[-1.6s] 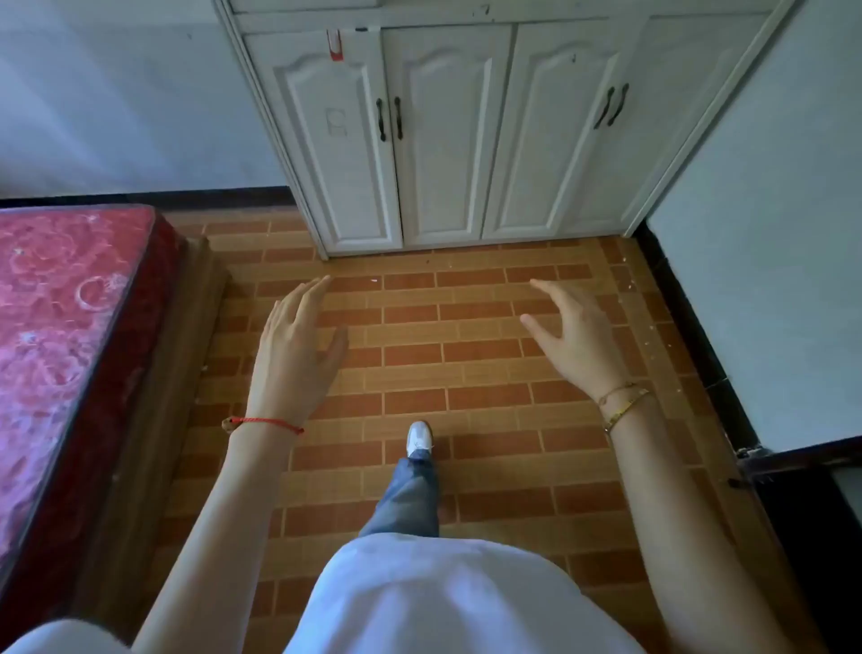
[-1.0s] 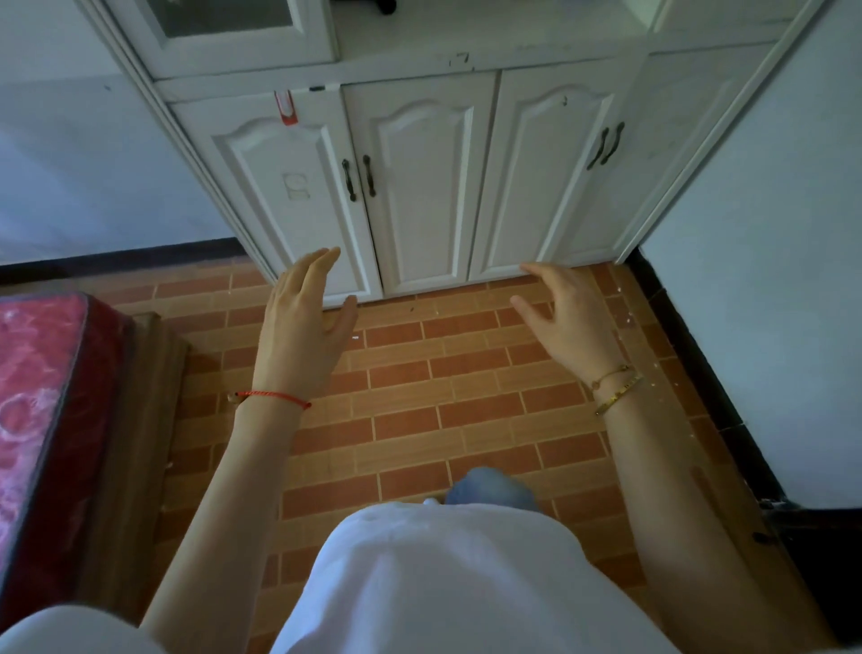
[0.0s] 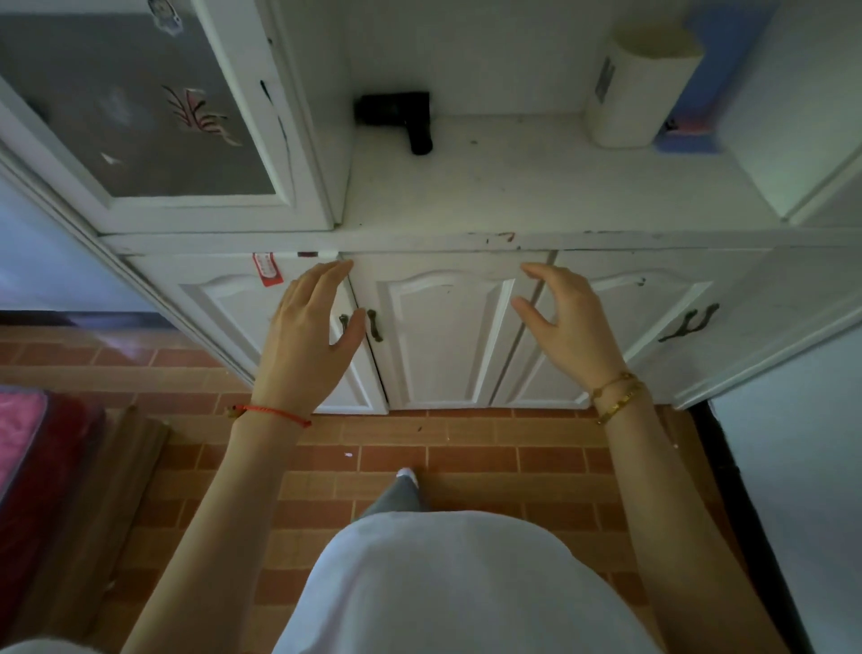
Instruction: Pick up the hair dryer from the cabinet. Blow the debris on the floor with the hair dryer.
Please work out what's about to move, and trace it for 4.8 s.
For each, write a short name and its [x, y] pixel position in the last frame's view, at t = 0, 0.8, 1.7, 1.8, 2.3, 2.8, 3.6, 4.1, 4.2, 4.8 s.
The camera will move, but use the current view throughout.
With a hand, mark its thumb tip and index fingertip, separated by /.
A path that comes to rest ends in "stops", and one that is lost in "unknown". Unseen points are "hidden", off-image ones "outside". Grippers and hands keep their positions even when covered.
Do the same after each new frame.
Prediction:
black hair-dryer-shaped handheld device: [401, 113] [401, 113] [402, 111] [402, 110] [423, 105] [450, 134] [562, 192] [713, 278] [758, 300] outside
left hand: [359, 311]/[345, 265] [381, 170]/[375, 134] [387, 151]/[375, 125] [387, 149]/[375, 123] [388, 127]/[375, 124] [408, 117]/[413, 124] [521, 163]/[527, 176] [675, 236]/[675, 248] [720, 255]/[720, 266] outside
right hand: [516, 299]/[523, 269] [463, 168]/[472, 149] [402, 120]/[423, 133] [402, 122]/[420, 137] [428, 123]/[442, 130] [453, 157]/[470, 161] [556, 203]/[544, 209] [700, 295]/[684, 297] [744, 318]/[725, 319] outside

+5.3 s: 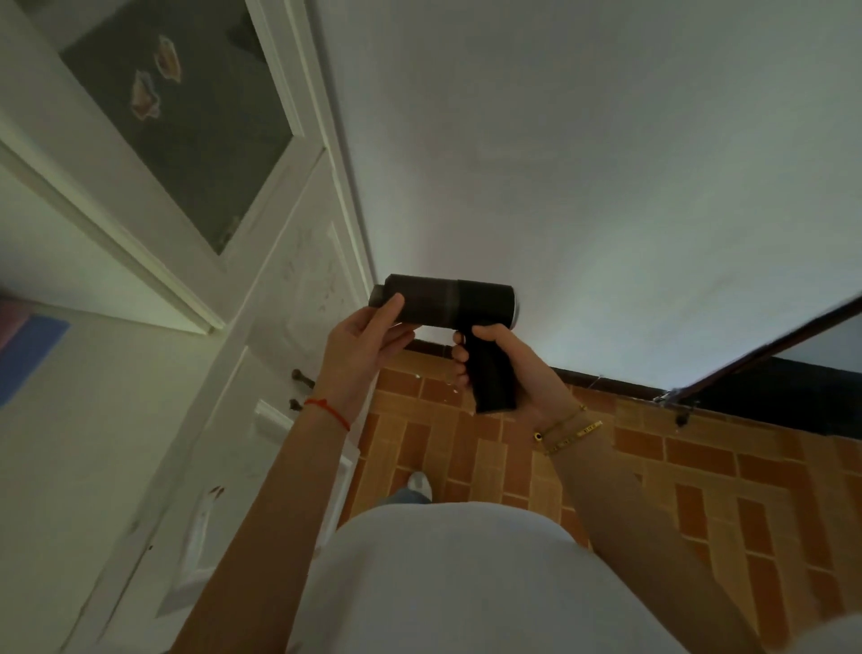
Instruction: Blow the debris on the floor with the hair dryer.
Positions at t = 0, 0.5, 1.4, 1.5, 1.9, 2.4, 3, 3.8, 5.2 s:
black hair-dryer-shaped handheld device: [461, 307] [468, 265] [498, 249] [498, 253] [487, 280] [458, 351] [435, 372] [425, 371] [402, 362]
left hand: [400, 302]/[407, 298] [412, 256]/[415, 257] [448, 244]/[446, 247] [447, 247]/[445, 252] [427, 295]/[422, 300] [411, 369]/[407, 370] [404, 408]/[399, 397] stops
right hand: [466, 334]/[455, 344] [474, 288]/[463, 296] [505, 262]/[486, 276] [505, 261]/[480, 279] [488, 292]/[484, 303] [454, 361]/[456, 361] [434, 380]/[436, 376] [420, 376]/[426, 374] [398, 368]/[404, 359]

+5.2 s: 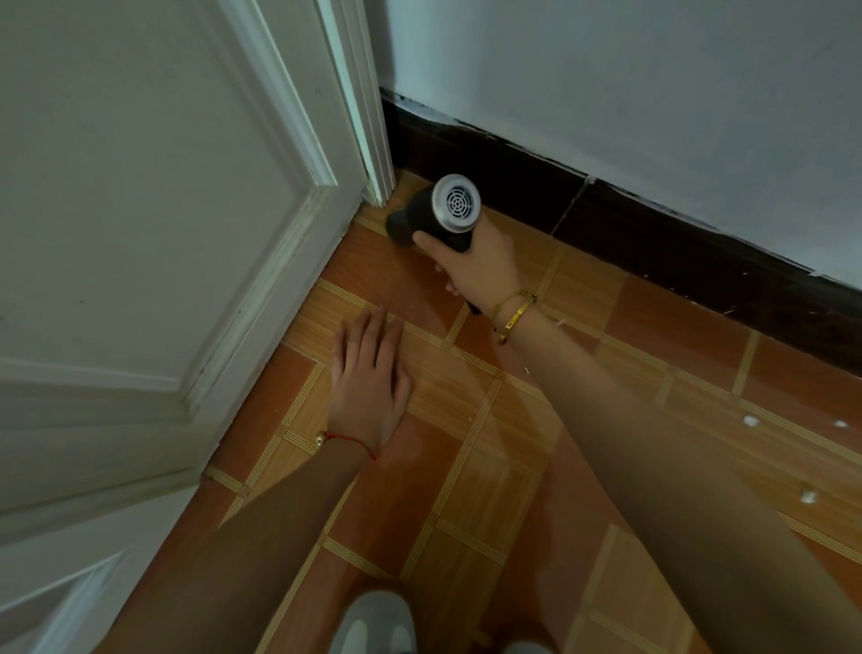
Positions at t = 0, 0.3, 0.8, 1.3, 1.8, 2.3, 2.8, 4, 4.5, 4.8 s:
black hair-dryer-shaped handheld device: [435, 218] [400, 221] [370, 253] [443, 213] [499, 214] [529, 258] [627, 303] [648, 366] [609, 377] [609, 379]
left hand: [400, 361]/[394, 319] [401, 360]/[393, 320] [399, 361]/[393, 319] [400, 360]/[394, 318] [399, 359]/[395, 320] [402, 362]/[394, 323] [478, 375]/[480, 338] stops
right hand: [415, 233]/[443, 211] [388, 244]/[407, 227] [362, 281]/[375, 269] [421, 234]/[456, 194] [472, 229]/[514, 195] [509, 279]/[540, 244] [604, 323]/[632, 294] [630, 382]/[658, 349] [588, 396]/[609, 362] [587, 402]/[609, 366]

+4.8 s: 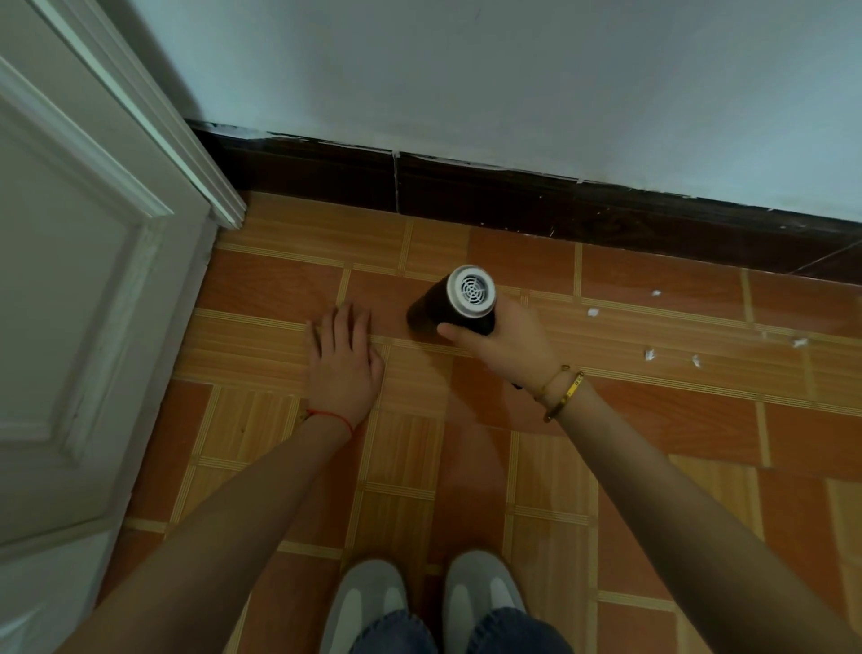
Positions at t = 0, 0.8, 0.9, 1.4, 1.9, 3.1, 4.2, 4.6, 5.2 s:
black hair-dryer-shaped handheld device: [455, 303] [539, 352] [543, 347] [586, 327] [544, 258] [470, 230] [676, 283] [658, 311] [642, 327]
left hand: [368, 346]/[358, 312] [426, 366]/[422, 326] [427, 365]/[421, 328] [448, 359]/[440, 324] [444, 355]/[438, 320] [447, 354]/[440, 315] [513, 353]/[505, 317] [527, 360]/[521, 322] [524, 361]/[522, 321]
right hand: [440, 326]/[456, 294] [525, 373]/[537, 350] [527, 366]/[542, 343] [562, 341]/[590, 320] [523, 274]/[557, 241] [456, 247]/[483, 204] [649, 295]/[691, 269] [636, 327]/[664, 301] [624, 346]/[644, 318]

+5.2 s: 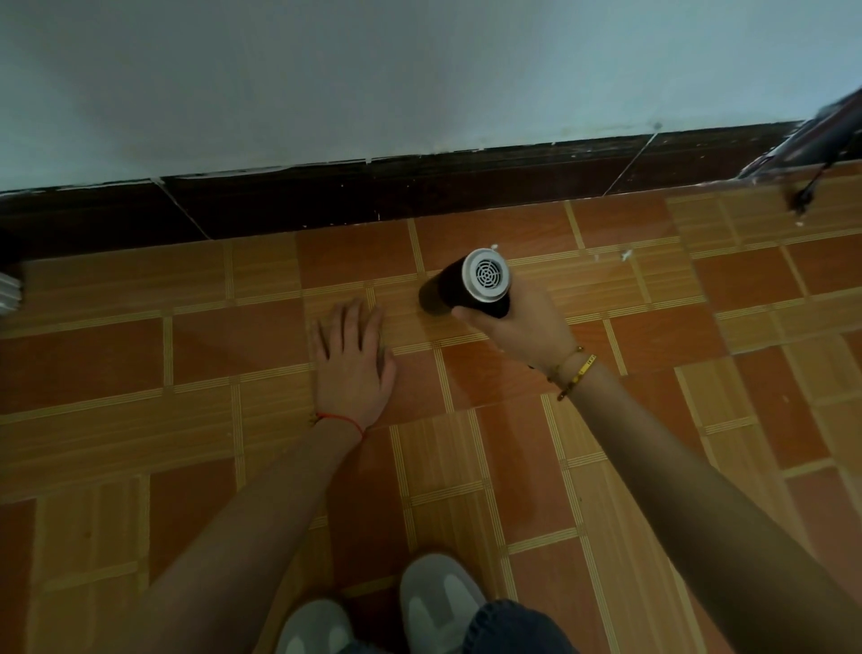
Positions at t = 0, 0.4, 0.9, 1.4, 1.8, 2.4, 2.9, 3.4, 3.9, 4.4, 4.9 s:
black hair-dryer-shaped handheld device: [469, 285] [546, 264] [533, 231] [565, 270] [549, 297] [545, 313] [595, 296] [613, 310] [682, 273] [672, 249] [665, 262]
left hand: [385, 349]/[373, 310] [385, 349]/[373, 310] [385, 349]/[372, 308] [388, 350]/[373, 311] [389, 351]/[372, 313] [385, 349]/[373, 312] [384, 352]/[370, 315] [458, 336]/[450, 303] [517, 315]/[512, 284] stops
right hand: [454, 309]/[472, 275] [521, 280]/[551, 256] [511, 245]/[541, 220] [542, 287]/[573, 261] [532, 315]/[550, 298] [530, 335]/[552, 296] [571, 309]/[604, 285] [592, 326]/[622, 301] [658, 278]/[703, 271] [648, 252]/[674, 248] [641, 266]/[678, 256]

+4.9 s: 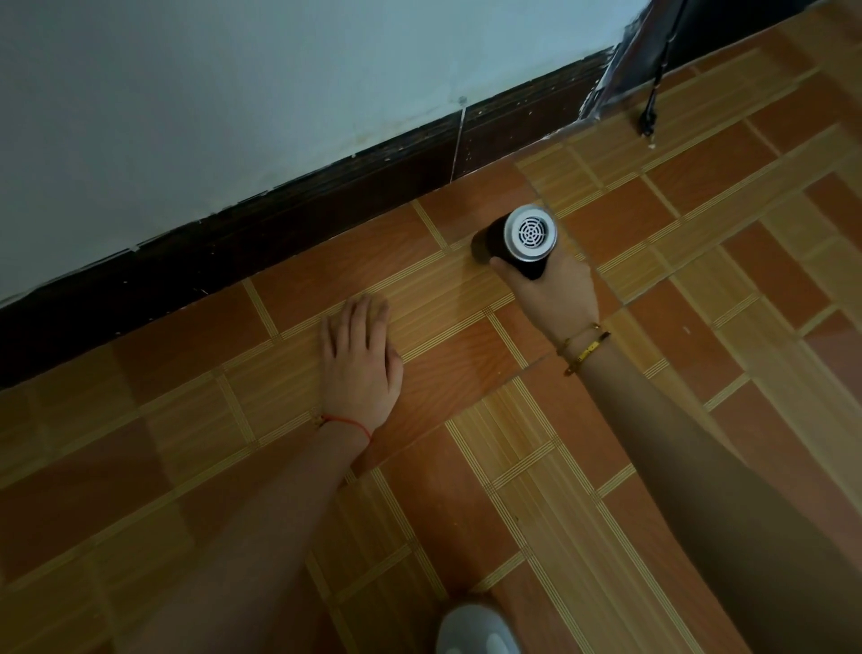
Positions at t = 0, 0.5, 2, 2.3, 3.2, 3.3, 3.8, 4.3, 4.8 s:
black hair-dryer-shaped handheld device: [517, 240] [558, 302] [580, 138] [592, 132] [615, 202] [599, 220] [608, 273] [524, 353] [481, 400]
left hand: [389, 347]/[379, 308] [391, 349]/[380, 311] [465, 288]/[462, 255] [465, 288]/[461, 254] [464, 289]/[462, 256] [464, 289]/[462, 256] [429, 331]/[428, 299] [371, 397]/[362, 367] [319, 442]/[310, 406]
right hand: [491, 255]/[531, 228] [532, 316]/[578, 281] [557, 148]/[594, 132] [570, 141]/[611, 125] [592, 212]/[635, 186] [574, 233]/[613, 204] [585, 287]/[625, 256] [505, 378]/[532, 328] [463, 434]/[482, 371]

